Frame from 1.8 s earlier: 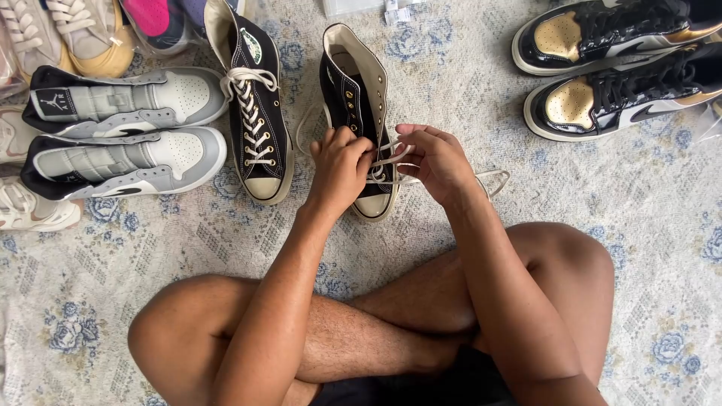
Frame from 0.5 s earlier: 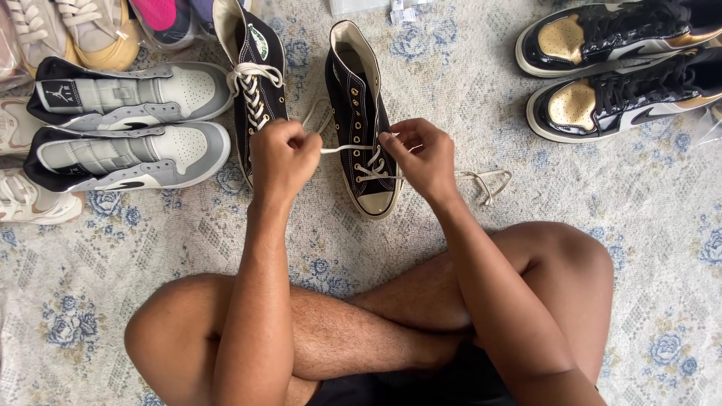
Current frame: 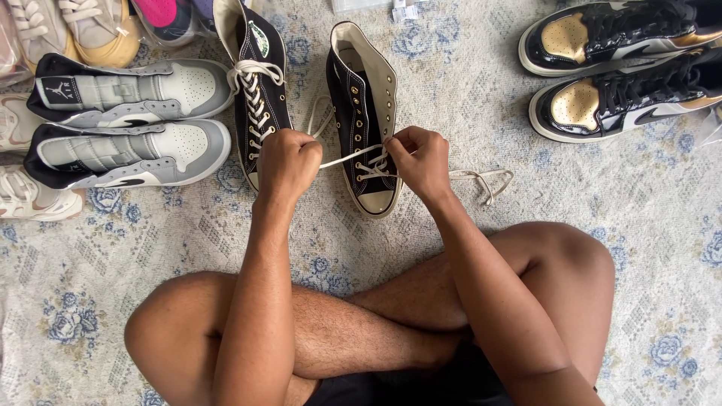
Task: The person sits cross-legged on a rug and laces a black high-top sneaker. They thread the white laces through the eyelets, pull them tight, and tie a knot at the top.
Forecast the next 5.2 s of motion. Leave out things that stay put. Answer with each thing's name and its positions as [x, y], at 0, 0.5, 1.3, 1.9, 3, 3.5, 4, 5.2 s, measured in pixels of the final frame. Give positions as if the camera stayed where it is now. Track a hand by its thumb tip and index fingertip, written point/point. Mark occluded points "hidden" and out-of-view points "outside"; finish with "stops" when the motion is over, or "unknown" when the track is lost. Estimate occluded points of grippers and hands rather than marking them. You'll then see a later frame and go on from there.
white shoelace: [363, 156] [377, 157] [369, 154] [369, 155] [369, 163] [368, 160] [369, 160] [382, 165]
left hand: [315, 155]/[313, 169] [366, 144]/[362, 133] [351, 154]/[348, 154] [351, 156]/[348, 159] [359, 159]/[358, 166] [341, 165]/[336, 169] [344, 168]/[338, 172] [381, 194]/[379, 205]
right hand: [387, 143]/[389, 148] [387, 143]/[387, 149] [375, 151]/[383, 148] [380, 156]/[388, 159] [381, 165]/[383, 167] [398, 153]/[398, 161] [396, 156]/[399, 163] [383, 157]/[387, 173]

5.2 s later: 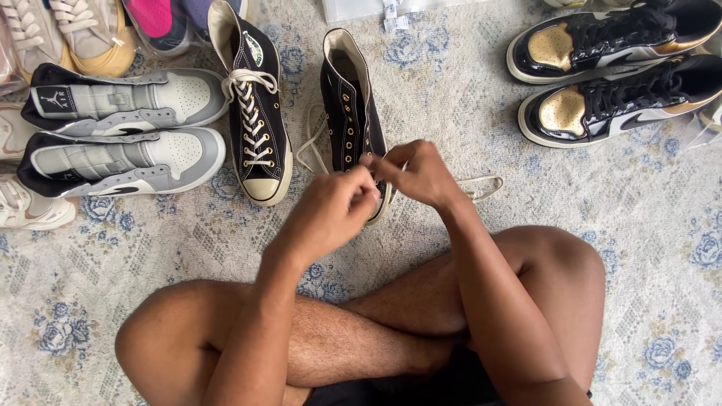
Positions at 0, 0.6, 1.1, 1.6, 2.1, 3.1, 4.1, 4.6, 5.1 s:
white shoelace: [371, 170] [397, 182] [383, 222] [386, 245] [464, 203] [389, 138] [353, 149] [337, 146] [306, 184]
left hand: [370, 197]/[368, 208] [418, 275]/[409, 285] [315, 322]/[315, 330] outside [370, 138]/[373, 135] [380, 151]/[381, 159] [291, 152]/[316, 140] [238, 139]/[271, 120] [39, 323]/[110, 310]
right hand: [372, 163]/[377, 178] [396, 168]/[402, 180] [392, 183]/[396, 163] [421, 220]/[407, 221] [613, 144]/[573, 158] [426, 145]/[386, 122] [389, 148]/[393, 146] [390, 152]/[396, 152] [393, 145]/[400, 144]

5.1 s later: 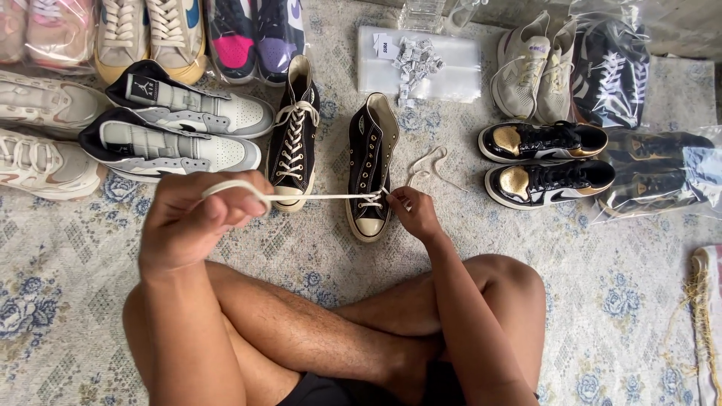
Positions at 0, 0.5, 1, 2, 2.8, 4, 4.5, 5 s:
white shoelace: [344, 196] [331, 219] [327, 213] [364, 207] [384, 203] [365, 202] [360, 205] [358, 207]
left hand: [219, 202]/[258, 210] [167, 218]/[229, 230] [125, 220]/[179, 236] [293, 156]/[288, 190] [386, 211]/[387, 213] [251, 139]/[252, 140] [226, 131]/[227, 134] [182, 128]/[187, 129]
right hand: [388, 198]/[391, 200] [382, 195]/[389, 185] [364, 205]/[368, 200] [407, 229]/[412, 230] [380, 228]/[383, 224] [407, 236]/[411, 240] [412, 243]/[430, 245] [415, 239]/[435, 242]

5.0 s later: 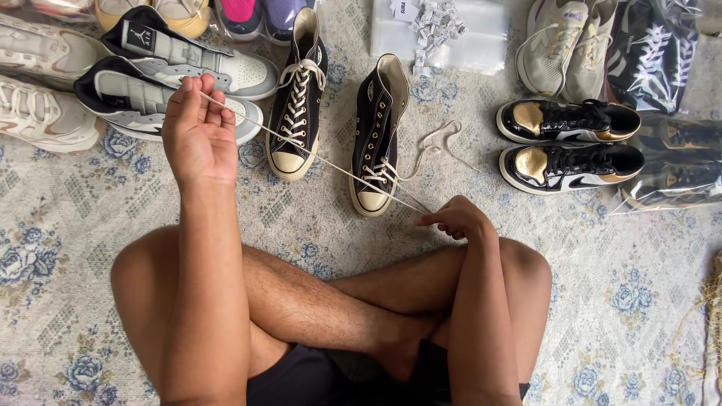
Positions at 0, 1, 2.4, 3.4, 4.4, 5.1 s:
white shoelace: [367, 183] [374, 190] [382, 185] [371, 194] [377, 190] [362, 176]
left hand: [184, 79]/[189, 81] [303, 137]/[289, 119] [335, 143]/[333, 145] [156, 90]/[158, 83] [311, 133]/[302, 129] [348, 165]/[348, 162]
right hand: [422, 222]/[442, 227] [420, 221]/[420, 222] [419, 216]/[414, 227] [422, 229]/[432, 236] [414, 219]/[408, 216] [374, 174]/[370, 163]

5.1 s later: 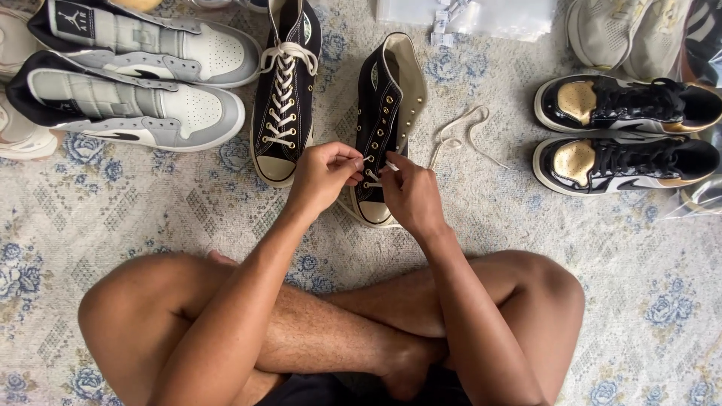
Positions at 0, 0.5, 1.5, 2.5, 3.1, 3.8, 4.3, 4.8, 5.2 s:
white shoelace: [373, 176] [372, 175] [380, 172] [387, 178] [404, 177] [399, 178] [387, 177] [398, 169] [408, 174]
left hand: [357, 163]/[357, 157] [356, 161]/[358, 157] [364, 160]/[353, 153] [268, 138]/[256, 100] [342, 143]/[327, 100] [364, 153]/[355, 131] [360, 149]/[351, 130] [377, 174]/[370, 137] [384, 181]/[372, 141]
right hand: [388, 175]/[385, 158] [387, 170]/[370, 158] [398, 168]/[395, 167] [481, 178]/[477, 178] [639, 201]/[639, 193] [472, 176]/[463, 166] [411, 182]/[413, 178] [457, 181]/[458, 183] [491, 190]/[484, 197]

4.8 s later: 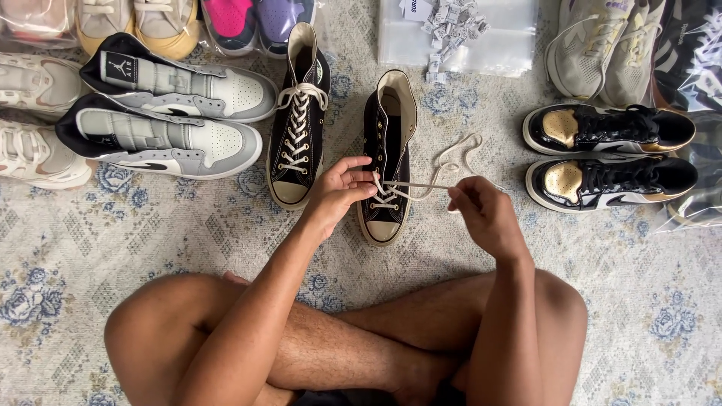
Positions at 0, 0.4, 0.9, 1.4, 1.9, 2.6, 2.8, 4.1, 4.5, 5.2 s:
white shoelace: [397, 186] [406, 190] [404, 200] [392, 203] [391, 203] [390, 205] [385, 200] stops
left hand: [378, 191]/[371, 158] [385, 198]/[373, 162] [381, 197]/[388, 156] [381, 198]/[390, 156] [369, 185]/[388, 158] [373, 177]/[363, 179] [381, 193]/[379, 207] [369, 194]/[342, 222] [372, 193]/[351, 170] [387, 204]/[377, 202]
right hand: [453, 195]/[454, 198] [482, 202]/[477, 209] [461, 237]/[460, 250] [418, 277]/[418, 287] [433, 265]/[434, 272] [403, 276]/[398, 283] [353, 283]/[354, 284] [330, 272]/[334, 262] [400, 194]/[411, 187] [396, 198]/[405, 202]

